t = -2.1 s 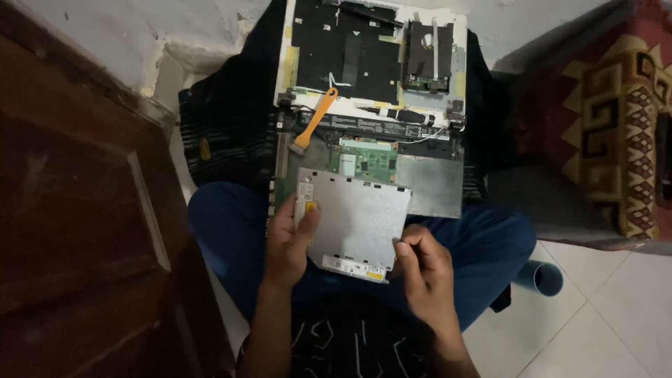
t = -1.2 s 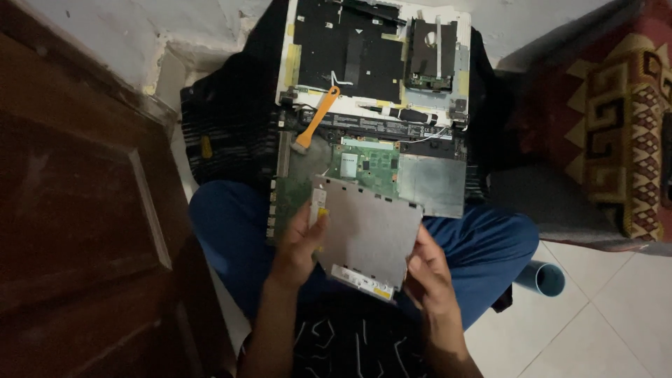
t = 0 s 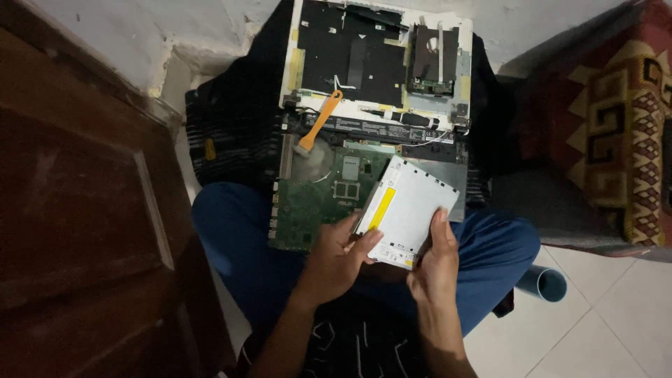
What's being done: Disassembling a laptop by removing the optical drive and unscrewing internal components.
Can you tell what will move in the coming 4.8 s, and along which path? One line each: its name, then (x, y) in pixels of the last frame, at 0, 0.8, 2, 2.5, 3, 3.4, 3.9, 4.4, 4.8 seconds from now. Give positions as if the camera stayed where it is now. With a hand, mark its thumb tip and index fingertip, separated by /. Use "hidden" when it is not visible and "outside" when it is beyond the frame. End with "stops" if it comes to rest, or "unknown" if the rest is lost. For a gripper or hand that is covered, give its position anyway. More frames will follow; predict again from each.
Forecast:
silver optical drive: (407, 213) (423, 228) (433, 241) (427, 246) (425, 244) (427, 252) (395, 256) (377, 217) (403, 199)
left hand: (382, 233)/(386, 223) (376, 238)/(381, 207) (402, 254)/(396, 247) (416, 267)/(406, 255) (413, 266)/(405, 251) (410, 253)/(420, 236) (389, 230)/(382, 213) (340, 184)/(351, 177) (345, 199)/(370, 189)
right hand: (442, 206)/(421, 199) (456, 233)/(454, 208) (464, 241)/(456, 214) (456, 228)/(422, 221) (454, 228)/(425, 216) (441, 223)/(411, 219) (427, 269)/(410, 246) (411, 224)/(408, 207) (437, 215)/(429, 200)

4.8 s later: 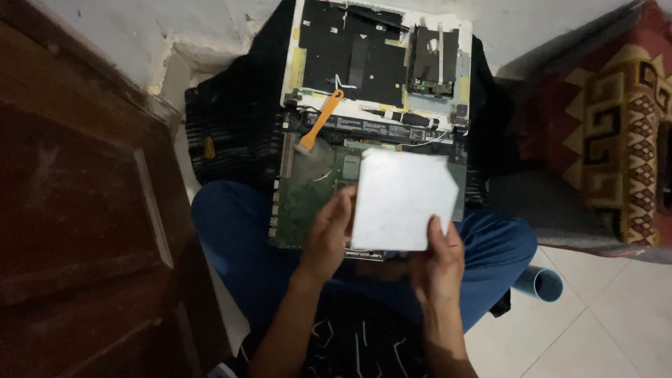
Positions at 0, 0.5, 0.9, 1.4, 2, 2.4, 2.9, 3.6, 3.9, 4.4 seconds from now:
silver optical drive: (404, 201) (442, 190) (428, 201) (397, 231) (400, 234) (395, 253) (395, 256) (400, 245) (374, 202) (309, 24)
left hand: (347, 200)/(371, 190) (386, 230)/(391, 198) (375, 218)/(381, 198) (341, 203)/(355, 216) (345, 205)/(350, 229) (388, 215)/(386, 191) (384, 212)/(385, 207) (375, 216)/(376, 188) (331, 182)/(337, 184) (282, 25)/(281, 41)
right hand: (438, 217)/(429, 201) (474, 216)/(466, 196) (465, 220)/(455, 202) (434, 237)/(424, 224) (437, 242)/(427, 227) (420, 253)/(424, 267) (421, 246)/(417, 249) (435, 237)/(426, 227) (474, 219)/(466, 203) (501, 221)/(508, 221)

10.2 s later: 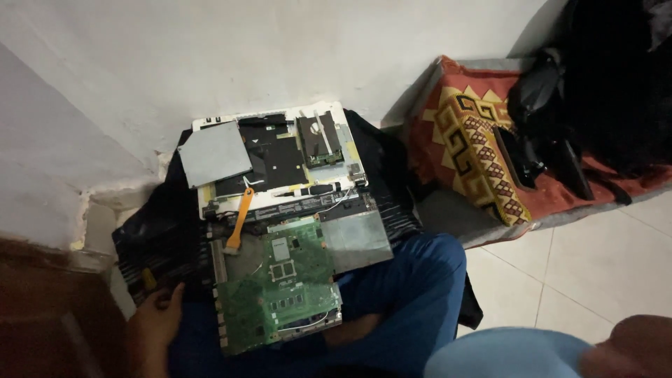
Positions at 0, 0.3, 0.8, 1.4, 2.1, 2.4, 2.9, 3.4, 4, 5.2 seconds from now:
small orange brush: (240, 220) (240, 220) (240, 220) (240, 220) (240, 220) (240, 220) (240, 220) (241, 229) (329, 310) outside
blue plastic cup: (509, 356) (478, 353) (547, 275) (497, 283) stops
left hand: (182, 284)/(171, 296) (181, 283)/(171, 295) (181, 284)/(169, 296) (180, 288)/(169, 298) (178, 288)/(172, 297) (172, 285)/(172, 292) (168, 284)/(162, 295) (171, 283)/(165, 296) (258, 318)/(265, 304) outside
right hand: outside/(523, 353) outside/(522, 354) (529, 286)/(574, 261) (487, 282)/(516, 282) (493, 269)/(526, 274) (438, 248)/(459, 234) (248, 218)/(263, 208) (240, 199)/(247, 202) (351, 268)/(359, 274) (307, 306)/(305, 292)

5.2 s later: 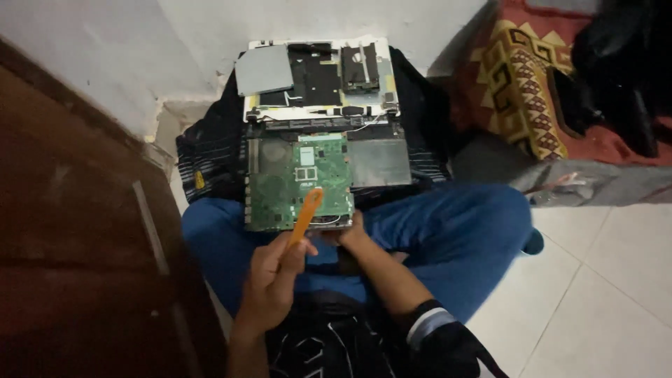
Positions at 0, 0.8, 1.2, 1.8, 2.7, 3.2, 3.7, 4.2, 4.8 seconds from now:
small orange brush: (301, 226) (301, 193) (286, 163) (365, 174) (446, 180) (439, 178) (438, 180) (438, 180) (430, 160)
left hand: (298, 243)/(314, 260) (298, 209)/(316, 220) (281, 177)/(300, 194) (354, 180)/(357, 197) (279, 165)/(252, 147) (291, 178)/(267, 171) (292, 178)/(267, 172) (305, 155)/(287, 136) (316, 163)/(293, 139)
right hand: (326, 225)/(326, 215) (327, 273)/(338, 258) (329, 263)/(330, 254) (396, 216)/(390, 205) (443, 188)/(446, 178) (436, 185)/(438, 177) (435, 187)/(436, 177) (433, 187)/(435, 176) (428, 167)/(426, 160)

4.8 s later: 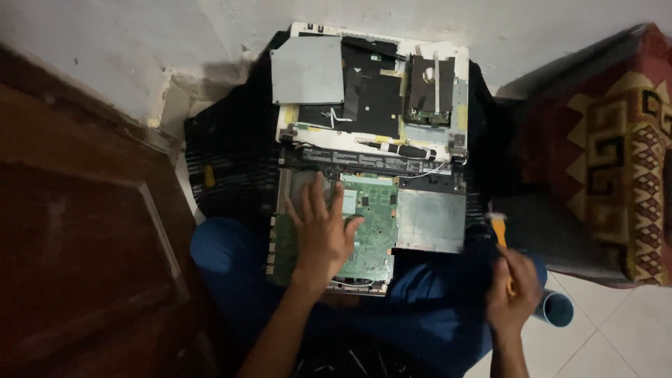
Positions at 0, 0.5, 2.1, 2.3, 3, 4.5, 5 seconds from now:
small orange brush: (503, 250) (375, 139) (344, 124) stops
right hand: (499, 260)/(495, 245) (378, 148)/(385, 137) (515, 231)/(523, 234) (636, 237)/(643, 237) (662, 167)/outside unknown

